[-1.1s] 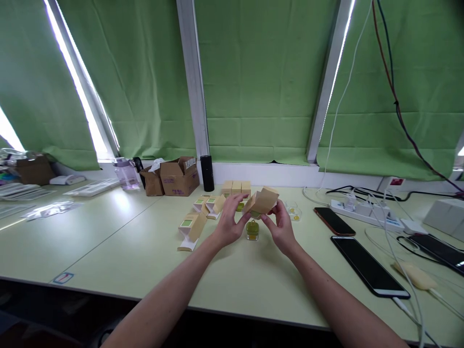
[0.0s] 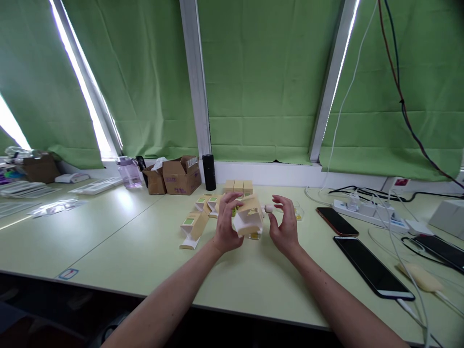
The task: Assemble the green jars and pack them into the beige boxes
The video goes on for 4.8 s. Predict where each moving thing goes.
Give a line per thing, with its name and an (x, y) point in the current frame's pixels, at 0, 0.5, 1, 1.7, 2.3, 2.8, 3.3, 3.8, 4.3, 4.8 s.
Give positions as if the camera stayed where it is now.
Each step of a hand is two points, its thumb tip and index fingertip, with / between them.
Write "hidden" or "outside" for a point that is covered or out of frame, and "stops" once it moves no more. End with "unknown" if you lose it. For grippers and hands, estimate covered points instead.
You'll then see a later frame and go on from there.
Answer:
beige box with green label: (248, 217) (246, 199) (252, 202) (254, 207) (253, 210) (253, 210) (254, 210) (254, 209) (255, 209) (258, 208)
left hand: (252, 223)/(244, 206) (242, 207)/(242, 197) (247, 207)/(242, 197) (252, 218)/(249, 203) (250, 214)/(247, 203) (251, 214)/(248, 204) (252, 216)/(248, 205) (252, 216)/(248, 205) (252, 216)/(250, 202) (258, 233)/(253, 197)
right hand: (272, 213)/(272, 198) (268, 214)/(267, 202) (264, 217)/(256, 206) (263, 214)/(258, 202) (261, 216)/(259, 203) (260, 215)/(259, 204) (261, 214)/(259, 205) (262, 215)/(259, 205) (261, 214)/(260, 203) (264, 211)/(265, 201)

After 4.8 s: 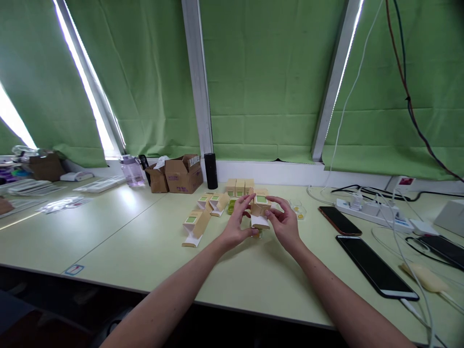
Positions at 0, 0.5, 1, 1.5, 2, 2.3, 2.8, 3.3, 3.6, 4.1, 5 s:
beige box with green label: (260, 207) (255, 204) (253, 203) (253, 203) (255, 203) (254, 203) (254, 203) (255, 203) (253, 200) (253, 196) hidden
left hand: (260, 232)/(255, 196) (254, 218)/(250, 196) (250, 215)/(246, 198) (250, 215)/(246, 200) (254, 213)/(252, 200) (254, 212)/(251, 200) (253, 211)/(251, 201) (253, 210)/(251, 203) (254, 213)/(252, 199) (251, 210)/(248, 195) unknown
right hand: (266, 210)/(267, 200) (263, 213)/(261, 202) (262, 216)/(259, 203) (260, 219)/(259, 204) (260, 216)/(260, 202) (261, 215)/(260, 203) (261, 213)/(260, 204) (261, 213)/(259, 205) (260, 214)/(259, 202) (259, 218)/(261, 197) (264, 230)/(262, 220)

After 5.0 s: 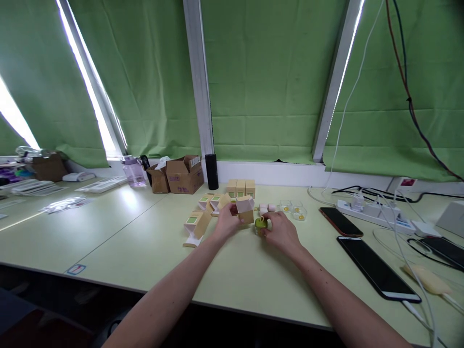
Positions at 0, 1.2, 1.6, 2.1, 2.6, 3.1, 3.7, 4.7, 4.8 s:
beige box with green label: hidden (251, 222) (255, 226) (255, 229) (256, 230) (256, 232) stops
small jar with green lid: (260, 226) (266, 223) (269, 221) (272, 210) (264, 205) (263, 211) (258, 220) (255, 225) (255, 225)
right hand: (265, 230)/(262, 221) (270, 227)/(268, 218) (270, 227)/(268, 219) (273, 215)/(273, 207) (266, 210)/(265, 200) (267, 217)/(262, 207) (263, 226)/(260, 216) (262, 220)/(259, 222) (262, 220)/(259, 222)

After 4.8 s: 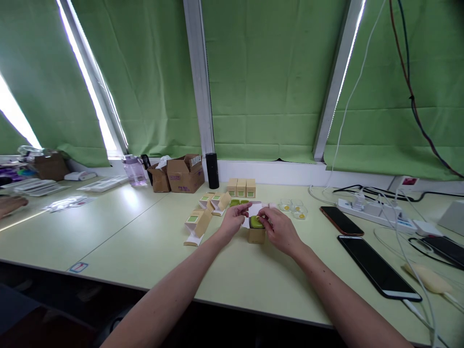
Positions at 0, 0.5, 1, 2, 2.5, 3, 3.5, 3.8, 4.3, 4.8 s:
left hand: (242, 223)/(253, 205) (243, 222)/(253, 205) (243, 223)/(254, 204) (242, 221)/(253, 205) (251, 219)/(254, 205) (257, 220)/(253, 206) stops
right hand: (263, 219)/(260, 221) (262, 219)/(259, 221) (261, 221)/(257, 224) (270, 212)/(268, 210) (274, 223)/(268, 211) (273, 224)/(269, 210) (270, 224)/(267, 210) (263, 220)/(265, 212) (259, 220)/(264, 214) (259, 221)/(263, 214)

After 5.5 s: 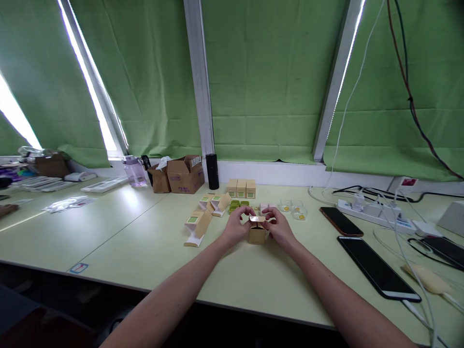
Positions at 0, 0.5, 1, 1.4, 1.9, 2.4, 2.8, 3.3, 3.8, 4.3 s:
left hand: (254, 221)/(254, 217) (251, 222)/(253, 218) (253, 218)/(254, 217) (254, 221)/(255, 217) (253, 224)/(255, 218) (251, 229)/(256, 217) (248, 220)/(252, 211) (245, 219)/(248, 210) (247, 221)/(250, 209) (241, 218)/(245, 210)
right hand: (260, 221)/(263, 215) (262, 221)/(262, 221) (263, 227)/(262, 227) (264, 228)/(262, 228) (266, 228)/(265, 230) (265, 231)/(266, 233) (267, 230)/(262, 218) (271, 221)/(268, 211) (269, 226)/(264, 211) (270, 229)/(269, 226)

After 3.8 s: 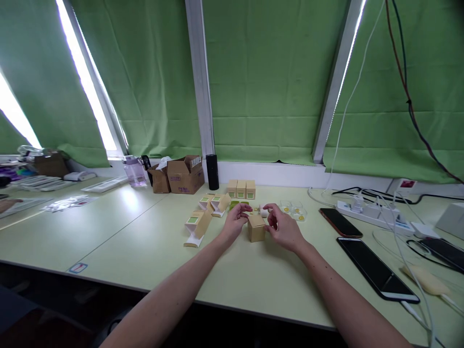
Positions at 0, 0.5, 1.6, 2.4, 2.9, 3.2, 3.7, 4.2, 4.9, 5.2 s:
beige box with green label: (257, 228) (255, 227) (255, 227) (256, 226) (265, 187) (263, 191) (261, 194) (259, 191) (258, 188) (258, 187)
left hand: (246, 221)/(250, 210) (241, 219)/(245, 211) (241, 209)/(244, 214) (232, 212)/(226, 214) (229, 212)/(228, 215) (229, 213)/(225, 217) (232, 210)/(226, 213) (241, 215)/(242, 217) (245, 231)/(250, 234) (243, 227)/(248, 229)
right hand: (268, 227)/(264, 212) (270, 230)/(269, 227) (270, 223)/(268, 218) (260, 229)/(257, 220) (268, 190)/(268, 181) (266, 192)/(265, 186) (265, 198)/(264, 197) (265, 197)/(261, 192) (268, 195)/(263, 190) (260, 212)/(259, 211)

